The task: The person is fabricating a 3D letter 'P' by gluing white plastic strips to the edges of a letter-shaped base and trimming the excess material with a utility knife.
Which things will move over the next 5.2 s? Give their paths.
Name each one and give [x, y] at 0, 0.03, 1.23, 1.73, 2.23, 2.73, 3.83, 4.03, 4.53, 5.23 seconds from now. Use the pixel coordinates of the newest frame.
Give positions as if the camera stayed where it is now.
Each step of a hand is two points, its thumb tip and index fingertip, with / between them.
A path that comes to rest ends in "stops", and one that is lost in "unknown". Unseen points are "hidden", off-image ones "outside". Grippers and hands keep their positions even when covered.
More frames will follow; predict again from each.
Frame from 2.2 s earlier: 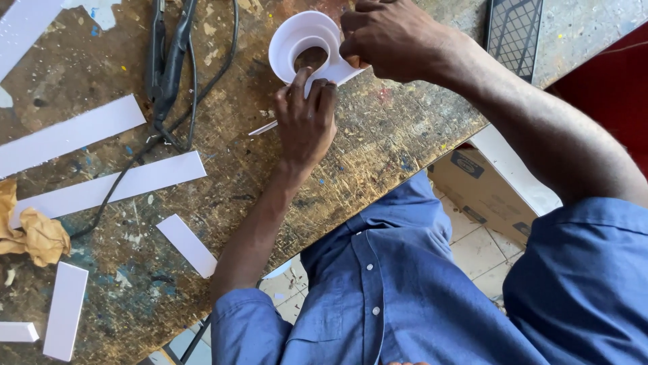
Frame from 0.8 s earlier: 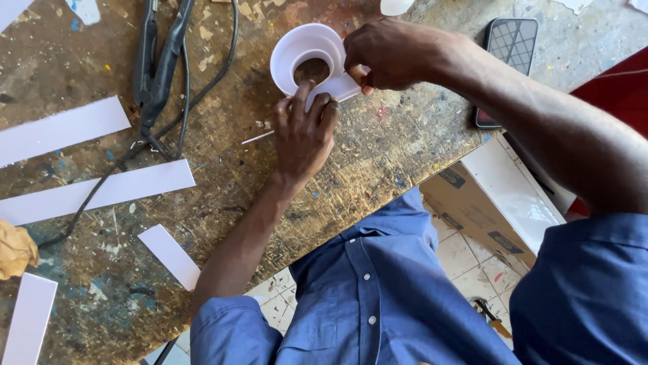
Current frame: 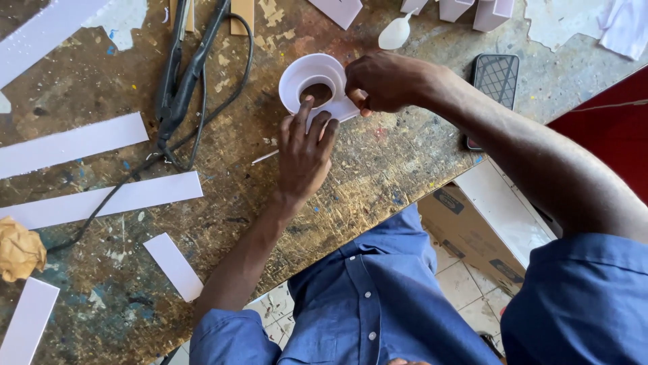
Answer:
left hand: [326, 133]/[333, 118] [326, 133]/[332, 119] [328, 135]/[332, 122] [321, 134]/[328, 134] [322, 131]/[328, 135] [324, 130]/[326, 134] [316, 132]/[319, 123] [305, 137]/[299, 126] [303, 133]/[303, 131] [301, 133]/[307, 132]
right hand: [364, 107]/[351, 105] [364, 107]/[352, 105] [366, 104]/[354, 109] [370, 95]/[369, 99] [367, 106]/[364, 103] [361, 98]/[359, 82] [384, 105]/[387, 83] stops

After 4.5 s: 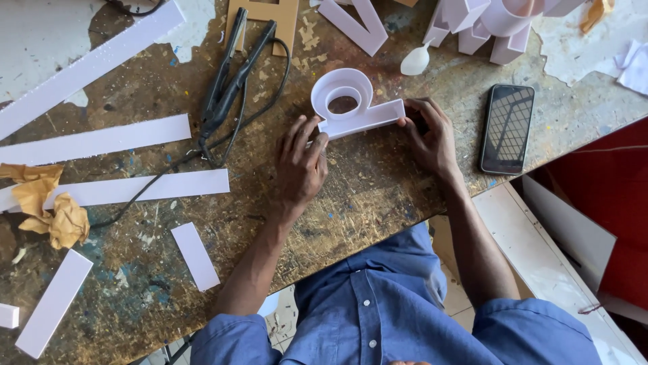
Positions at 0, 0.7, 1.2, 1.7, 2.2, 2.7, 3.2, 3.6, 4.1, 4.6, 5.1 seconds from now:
white plastic 3D letter P: [351, 107] [351, 107] [351, 107] [348, 106] [341, 103] [336, 97] [337, 98] [347, 106] [354, 103] [358, 99] [359, 101]
left hand: [324, 139]/[325, 138] [322, 139]/[328, 138] [324, 140]/[328, 139] [320, 147]/[334, 139] [317, 144]/[330, 137] [312, 133]/[322, 129] [316, 133]/[324, 132] [323, 147]/[326, 142] [325, 143]/[328, 141] [327, 125]/[334, 127] [325, 127]/[337, 124]
right hand: [399, 118]/[402, 101] [400, 117]/[402, 102] [401, 120]/[402, 103] [397, 122]/[401, 100] [382, 120]/[390, 87] [376, 112]/[384, 79] [376, 114]/[384, 83] [392, 129]/[396, 107] [399, 129]/[408, 114] [393, 128]/[401, 102] [391, 127]/[404, 95]

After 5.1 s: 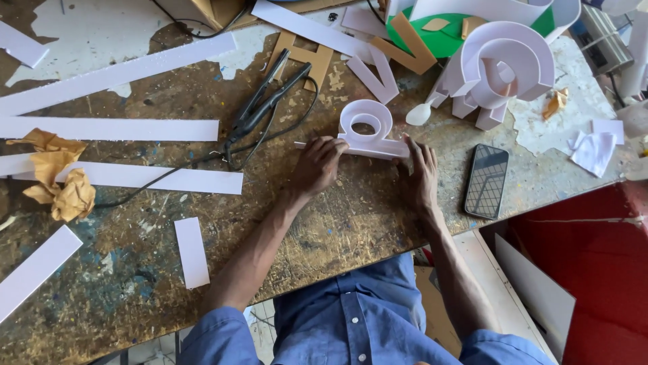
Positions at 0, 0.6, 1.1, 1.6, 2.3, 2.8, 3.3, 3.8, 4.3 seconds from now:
white plastic 3D letter P: [369, 134] [372, 132] [371, 130] [374, 130] [373, 130] [369, 130] [352, 124] stops
yellow utility knife: hidden hidden [165, 230] [165, 230] [165, 230] [165, 230] [153, 242] [269, 187] [385, 184]
left hand: [336, 151]/[347, 149] [337, 152]/[347, 148] [385, 189]/[399, 184] [357, 158]/[365, 144] [344, 156]/[350, 140] [338, 162]/[343, 144] [203, 214]/[193, 194] [264, 185]/[265, 171] [323, 142]/[331, 132]
right hand: [392, 159]/[406, 134] [396, 157]/[410, 133] [395, 156]/[408, 132] [395, 157]/[409, 133] [396, 156]/[409, 133] [391, 155]/[405, 133] [371, 153]/[385, 133] [378, 162]/[389, 138] [375, 179]/[381, 154]

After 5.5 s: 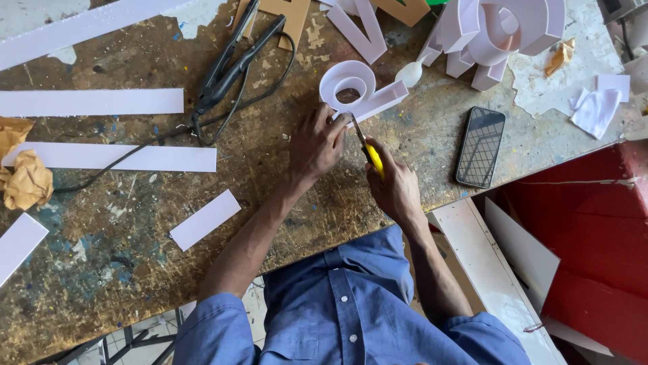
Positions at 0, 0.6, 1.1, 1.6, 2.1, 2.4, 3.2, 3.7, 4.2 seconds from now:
white plastic 3D letter P: [357, 94] [364, 96] [361, 93] [360, 93] [360, 91] [360, 90] [362, 85] stops
yellow utility knife: [371, 153] [369, 157] [366, 153] [365, 154] [364, 150] [366, 147] [368, 131] [366, 142] [369, 155]
right hand: [368, 169]/[366, 140] [367, 168]/[362, 132] [362, 163]/[361, 129] [362, 162]/[360, 128] [362, 159]/[358, 124] [363, 158]/[362, 125] [364, 147]/[360, 117] [361, 150]/[362, 136] [363, 160]/[367, 151]

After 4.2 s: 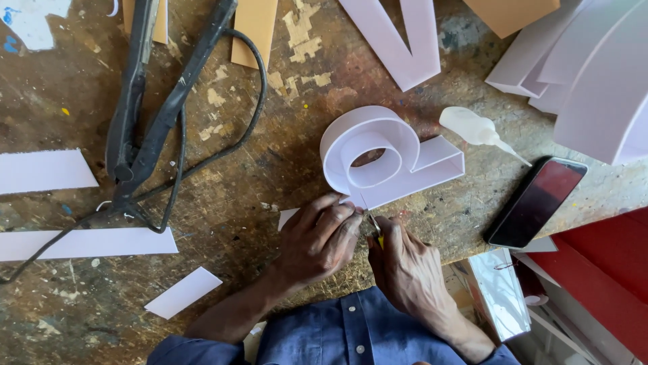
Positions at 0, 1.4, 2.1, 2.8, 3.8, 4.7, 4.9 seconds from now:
white plastic 3D letter P: [383, 160] [384, 159] [381, 162] [379, 168] [380, 188] [381, 161] [381, 160]
yellow utility knife: [380, 237] [375, 226] [376, 223] [375, 228] [425, 293] [461, 273] [461, 273]
left hand: [357, 216]/[358, 213] [361, 212]/[359, 208] [359, 218]/[358, 211] [361, 215]/[359, 220] [346, 217]/[352, 214] [346, 191]/[355, 185] [346, 190]/[355, 186]
right hand: [371, 242]/[378, 227] [366, 232]/[375, 213] [377, 236]/[372, 220] [375, 238]/[360, 216] [417, 276]/[444, 259] [378, 195]/[372, 193] [382, 193]/[377, 194]

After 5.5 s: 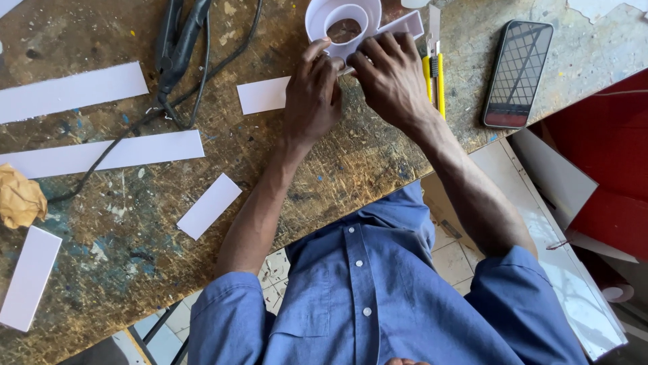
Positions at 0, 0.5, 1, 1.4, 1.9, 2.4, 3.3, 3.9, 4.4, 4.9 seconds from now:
white plastic 3D letter P: [353, 27] [353, 28] [354, 27] [355, 26] [355, 20] [358, 42] [343, 53] [343, 67] [342, 61] [342, 60]
small translucent glue bottle: [415, 2] [415, 2] [415, 2] [415, 2] [415, 2] [415, 2] [431, 38] [378, 76] [365, 82] [368, 84]
left hand: [337, 78]/[339, 63] [334, 71]/[335, 57] [337, 74]/[337, 55] [337, 75]/[338, 59] [335, 78]/[343, 63] [325, 81]/[338, 71] [317, 99]/[317, 92] [322, 107]/[319, 115] [322, 100]/[318, 111] [321, 99]/[318, 111]
right hand: [351, 65]/[353, 56] [360, 59]/[343, 50] [354, 59]/[346, 53] [355, 56]/[348, 54] [368, 62]/[346, 52] [445, 27]/[453, 13] [432, 49]/[445, 13] [378, 70]/[373, 59] [370, 70]/[357, 68] [378, 72]/[363, 73]

